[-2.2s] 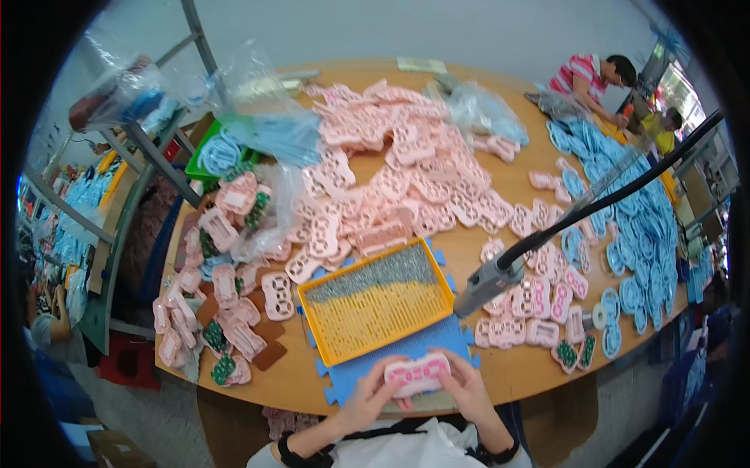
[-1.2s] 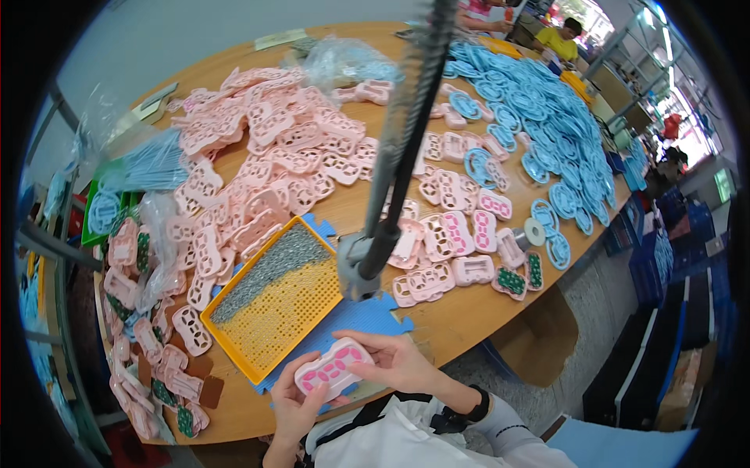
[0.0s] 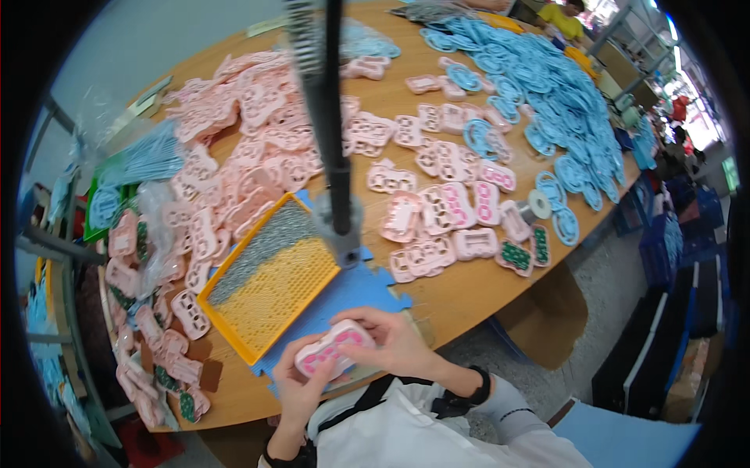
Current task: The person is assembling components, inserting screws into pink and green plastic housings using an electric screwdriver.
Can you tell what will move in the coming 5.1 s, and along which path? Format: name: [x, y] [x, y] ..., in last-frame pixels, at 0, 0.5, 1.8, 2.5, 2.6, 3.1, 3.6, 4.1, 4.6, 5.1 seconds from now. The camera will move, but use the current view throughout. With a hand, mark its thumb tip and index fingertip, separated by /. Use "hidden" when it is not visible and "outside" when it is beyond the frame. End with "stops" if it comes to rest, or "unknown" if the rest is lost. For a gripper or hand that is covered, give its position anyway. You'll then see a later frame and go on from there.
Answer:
pink toy controller with bright pink buttons: [334, 349] [266, 442] hidden hidden hidden hidden hidden hidden hidden hidden
pink housing with green circuit board: [514, 257] [515, 256] [345, 323] stops
gray electric screwdriver: [337, 228] [337, 228] [350, 263] [318, 311] [316, 311] [319, 309] [323, 309] [322, 309] [317, 309] [313, 311]
left hand: [331, 362]/[322, 338] [260, 454]/[241, 429] [346, 349]/[354, 323] [356, 348]/[368, 323] stops
right hand: [343, 350]/[333, 323] [512, 274]/[538, 238] [434, 281]/[353, 230] [361, 349]/[370, 318] [357, 350]/[367, 318] [356, 340]/[368, 314] [353, 347]/[373, 320] [350, 345]/[370, 318] [348, 341]/[361, 311] [345, 341]/[355, 313]

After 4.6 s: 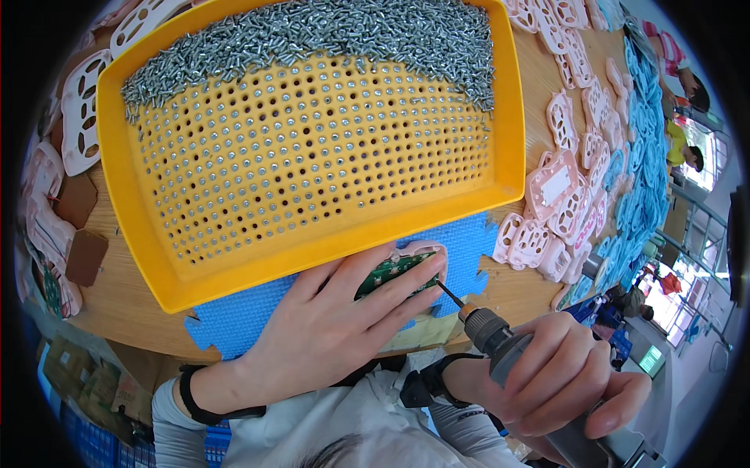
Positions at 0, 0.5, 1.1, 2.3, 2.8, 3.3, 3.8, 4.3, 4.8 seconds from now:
pink housing with green circuit board: [398, 274] [397, 273] [396, 273] [367, 272] [392, 274] [387, 282] [389, 281] [406, 274] [405, 273]
gray electric screwdriver: [553, 395] [545, 397] [549, 394] [422, 392] [584, 415] [609, 396] [613, 389] [505, 446] [490, 445]
left hand: [385, 321]/[422, 292] [383, 322]/[426, 292] [382, 322]/[425, 293] [357, 306]/[395, 283] [373, 315]/[419, 295] [372, 321]/[421, 305] [334, 319]/[353, 295] [361, 317]/[380, 287] [359, 315]/[379, 286]
right hand: outside/[594, 420] outside/[589, 422] [575, 447]/[587, 415] [420, 427]/[374, 351] [561, 443]/[535, 439] [632, 450]/[637, 422] [650, 438]/[646, 427] outside outside

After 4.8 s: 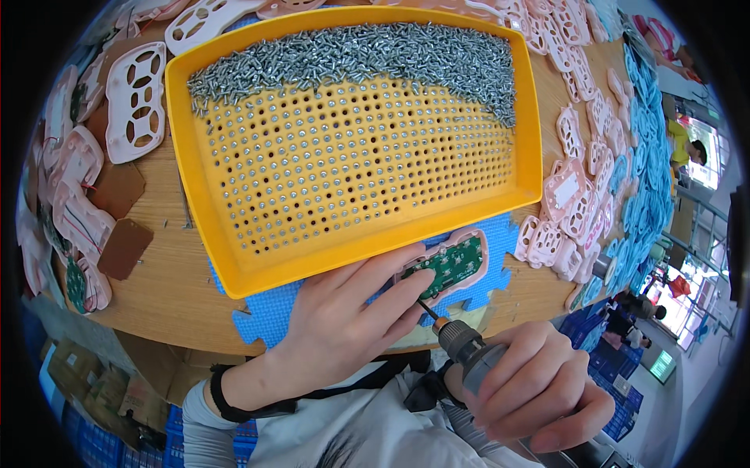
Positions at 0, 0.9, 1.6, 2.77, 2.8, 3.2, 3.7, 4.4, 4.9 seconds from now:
gray electric screwdriver: [533, 400] [512, 398] [516, 400] [516, 407] [515, 407] [553, 410] [602, 388] [559, 428] [522, 422]
left hand: [400, 308]/[423, 278] [404, 306]/[424, 277] [405, 305]/[422, 276] [405, 306]/[425, 278] [406, 306]/[425, 278] [411, 309]/[428, 276] [411, 314]/[437, 263] [415, 303]/[427, 269] [409, 300]/[426, 272]
right hand: [542, 444]/[544, 433] [511, 457]/[532, 446] [536, 462]/[547, 433] outside/[558, 433] outside/[558, 433] outside/[591, 446] [630, 446]/[631, 377] [543, 447]/[566, 428] [513, 456]/[532, 436]

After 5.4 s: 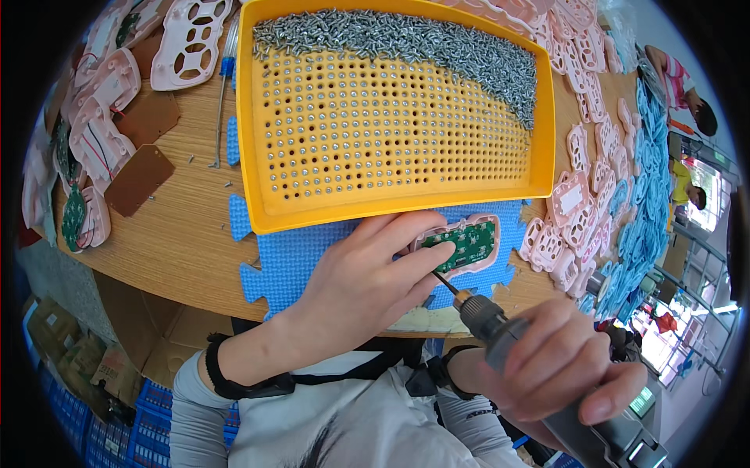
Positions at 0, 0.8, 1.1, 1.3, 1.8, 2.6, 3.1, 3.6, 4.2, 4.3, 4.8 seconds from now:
gray electric screwdriver: [560, 384] [602, 337] [601, 335] [600, 335] [601, 335] [609, 332] [607, 332] stops
left hand: [421, 283]/[442, 252] [459, 276]/[485, 241] [459, 275]/[484, 242] unknown
right hand: [569, 445]/[583, 406] [622, 401]/[631, 332] [622, 418]/[628, 327] [622, 419]/[627, 328] [616, 351]/[625, 332] [633, 415]/[649, 315] [632, 341]/[632, 323] [632, 343]/[628, 325] [636, 422]/[632, 319] stops

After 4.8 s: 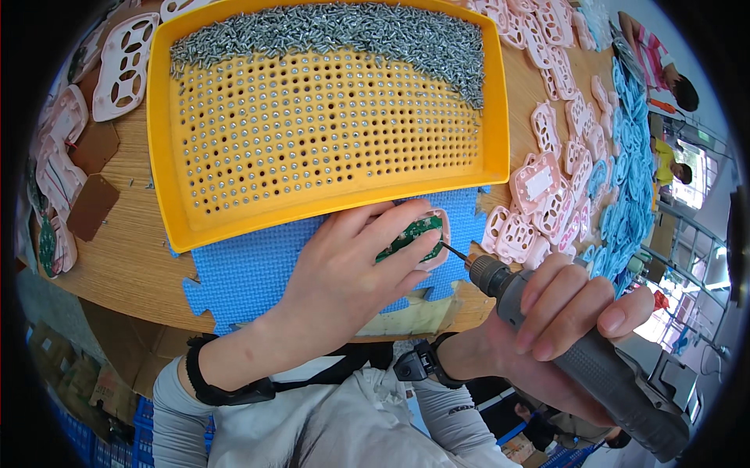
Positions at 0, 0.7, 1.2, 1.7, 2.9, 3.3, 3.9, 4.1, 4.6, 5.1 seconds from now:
gray electric screwdriver: [574, 347] [564, 383] [498, 395] [476, 395] [483, 403] [538, 400] [527, 413] [517, 412] [506, 403] [497, 410]
left hand: [413, 274]/[435, 238] [386, 297]/[402, 240] [362, 283]/[382, 242] [366, 283]/[383, 242] [365, 282]/[381, 242] [375, 285]/[384, 240] [371, 279]/[387, 236] [373, 281]/[386, 239] [366, 278]/[387, 239] [366, 280]/[387, 238]
right hand: [612, 440]/[608, 332] [592, 451]/[602, 405] outside/[535, 418] outside/[518, 443] outside/[543, 425] [552, 447]/[574, 409] [538, 438]/[540, 418] [518, 441]/[550, 419] [499, 428]/[528, 405] [483, 435]/[518, 410]

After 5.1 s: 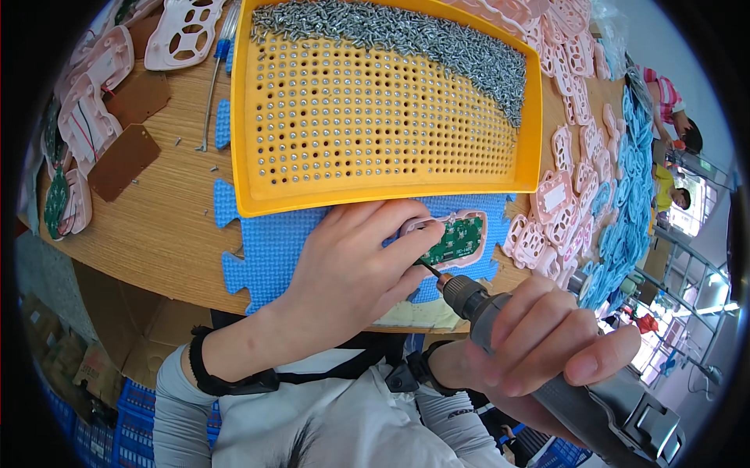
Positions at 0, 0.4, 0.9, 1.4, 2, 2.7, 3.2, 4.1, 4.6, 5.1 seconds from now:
gray electric screwdriver: [554, 365] [556, 361] [542, 366] [550, 366] [554, 365] [554, 363] [555, 361] [555, 362] [575, 370] [624, 321]
right hand: [543, 390]/[572, 362] [541, 393]/[573, 367] [518, 405]/[549, 378] [529, 394]/[564, 372] [550, 389]/[572, 362] [580, 455]/[589, 352] [565, 383]/[585, 358] [591, 453]/[583, 367] [606, 457]/[627, 359] [630, 381]/[641, 268]

